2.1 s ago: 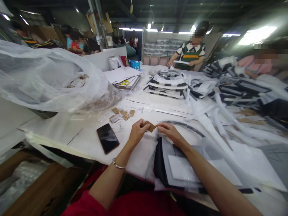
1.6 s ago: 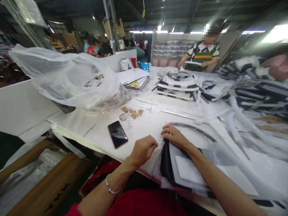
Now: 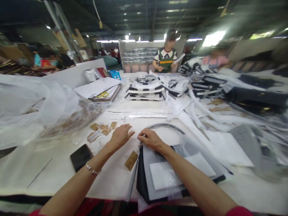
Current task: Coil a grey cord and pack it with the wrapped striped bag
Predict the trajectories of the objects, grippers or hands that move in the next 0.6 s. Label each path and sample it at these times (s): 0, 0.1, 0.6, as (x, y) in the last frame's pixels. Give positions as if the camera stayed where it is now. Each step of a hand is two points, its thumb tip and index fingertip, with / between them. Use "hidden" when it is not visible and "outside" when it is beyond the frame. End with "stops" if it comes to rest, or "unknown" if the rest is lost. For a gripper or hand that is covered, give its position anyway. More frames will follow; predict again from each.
black handbag in white wrap with thin handle: (176, 170) (176, 170) (167, 164)
left hand: (131, 132)/(130, 128) (142, 136)/(141, 128) (143, 133)/(140, 126)
right hand: (139, 137)/(138, 139) (144, 126)/(143, 128) (183, 136)/(183, 131)

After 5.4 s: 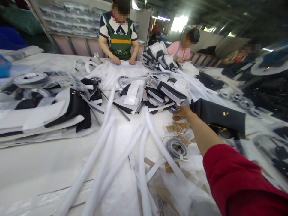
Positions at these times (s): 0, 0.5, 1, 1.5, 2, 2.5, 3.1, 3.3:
coiled grey strap: (175, 109) (175, 122) (156, 165) (156, 197) outside outside outside outside
right hand: (174, 114)/(176, 110) (179, 134)/(178, 126) (186, 160)/(179, 154) outside/(160, 212) unknown

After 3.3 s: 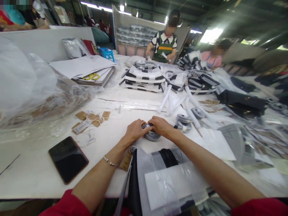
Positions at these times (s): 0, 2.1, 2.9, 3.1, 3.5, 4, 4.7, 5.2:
black handbag in white wrap with thin handle: (171, 179) (171, 175) (165, 180) (165, 180) (165, 180) (165, 180) (169, 186) (168, 187)
coiled grey strap: (152, 133) (149, 135) (147, 137) (147, 137) (147, 137) (147, 137) (149, 136) (148, 135)
thin cardboard strip with white backing: hidden (204, 124) (143, 119) (145, 121) (147, 124) (151, 123) (156, 139) (157, 142)
thin brown cardboard strip: hidden (204, 124) (142, 119) (145, 121) (145, 122) (121, 105) (107, 108) (107, 108)
left hand: (150, 127)/(146, 126) (145, 130)/(145, 128) (147, 122)/(148, 119) (150, 126)/(151, 124) (149, 126)/(152, 125) (121, 106)/(123, 107) (146, 133)/(145, 128) (143, 130)/(145, 126)
right hand: (150, 128)/(149, 126) (210, 132)/(212, 135) (148, 121)/(148, 116) (145, 119)/(145, 110) (144, 118)/(144, 112) (160, 113)/(160, 110) (156, 141)/(155, 141) (156, 142)/(155, 142)

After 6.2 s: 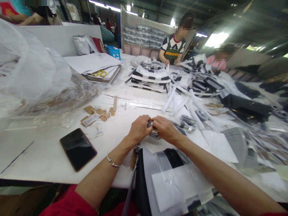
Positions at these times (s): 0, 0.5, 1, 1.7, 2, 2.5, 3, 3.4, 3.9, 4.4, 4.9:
black handbag in white wrap with thin handle: (176, 177) (177, 175) (176, 177) (176, 178) (176, 178) (178, 178) (175, 181) (178, 188) (180, 186) (178, 186) (174, 184)
coiled grey strap: (154, 130) (155, 130) (153, 131) (156, 134) (157, 136) (159, 139) (166, 147) (167, 153) (166, 158) (166, 155) (166, 152)
thin cardboard strip with white backing: (152, 121) (150, 120) (149, 119) (150, 120) (152, 122) (156, 124) (162, 135) (162, 139) (164, 144) (164, 141) (161, 139)
left hand: (150, 124)/(150, 122) (152, 117)/(152, 124) (152, 123)/(149, 123) (155, 123)/(150, 124) (156, 123)/(150, 127) (156, 128)/(153, 129) (161, 142)/(160, 136) (160, 148)/(160, 142) (163, 146)/(162, 140) (167, 143)/(161, 138) (162, 141)/(159, 137)
right hand: (156, 125)/(152, 128) (157, 126)/(154, 128) (156, 129)/(151, 131) (154, 126)/(153, 129) (156, 125)/(155, 128) (157, 130)/(160, 127) (162, 140)/(166, 137) (161, 144)/(162, 141) (168, 143)/(164, 145) (169, 146)/(161, 142) (162, 143)/(159, 137)

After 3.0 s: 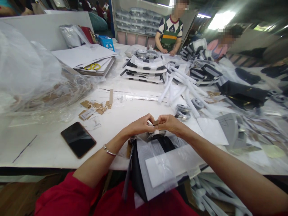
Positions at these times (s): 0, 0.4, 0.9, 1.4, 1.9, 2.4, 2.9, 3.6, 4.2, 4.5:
black handbag in white wrap with thin handle: (164, 161) (166, 161) (165, 157) (163, 158) (160, 157) (165, 159) (158, 157) (168, 162) (165, 165) (166, 166)
coiled grey strap: (156, 133) (157, 135) (153, 136) (152, 135) (152, 132) (153, 124) (151, 122) (150, 123) stops
thin cardboard strip with white backing: (155, 124) (155, 127) (157, 131) (157, 129) (155, 127) (152, 125) (150, 122) (148, 125) hidden hidden
left hand: (154, 130)/(154, 125) (153, 135)/(154, 130) (156, 133)/(155, 128) (159, 131)/(155, 127) (155, 129)/(153, 126) (151, 120)/(148, 121) (149, 119)/(148, 120) (147, 120)/(145, 120) (149, 123)/(144, 121) (148, 125)/(144, 122)
right hand: (155, 128)/(160, 125) (155, 131)/(155, 129) (161, 130)/(157, 132) (162, 133)/(155, 130) (156, 131)/(153, 126) (229, 122)/(223, 118) (258, 140)/(257, 145) (262, 158)/(265, 166) (152, 130)/(153, 132) (147, 129)/(151, 131)

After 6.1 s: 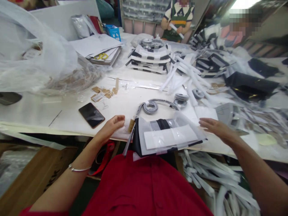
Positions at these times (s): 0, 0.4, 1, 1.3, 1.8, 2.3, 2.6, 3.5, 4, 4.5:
black handbag in white wrap with thin handle: (166, 135) (165, 135) (164, 135) (159, 133) (161, 84) (157, 33) (151, 44) (152, 54) stops
coiled grey strap: (150, 107) (150, 107) (151, 106) (150, 106) (148, 71) (147, 44) (147, 31) (149, 43) stops
black handbag with plastic-wrapped ruched handle: hidden hidden hidden hidden hidden hidden hidden (145, 100) (147, 113) (154, 112)
left hand: (126, 122)/(125, 118) (138, 124)/(135, 127) (143, 130)/(139, 125) (138, 124)/(134, 119) (135, 67)/(133, 65) (142, 21)/(138, 22) (137, 41)/(133, 37) (121, 101)/(114, 94) (125, 108)/(121, 101) (157, 89)/(160, 83)
right hand: (200, 122)/(199, 121) (198, 124)/(191, 125) (194, 132)/(187, 132) (187, 135)/(180, 135) (190, 83)/(185, 82) unknown

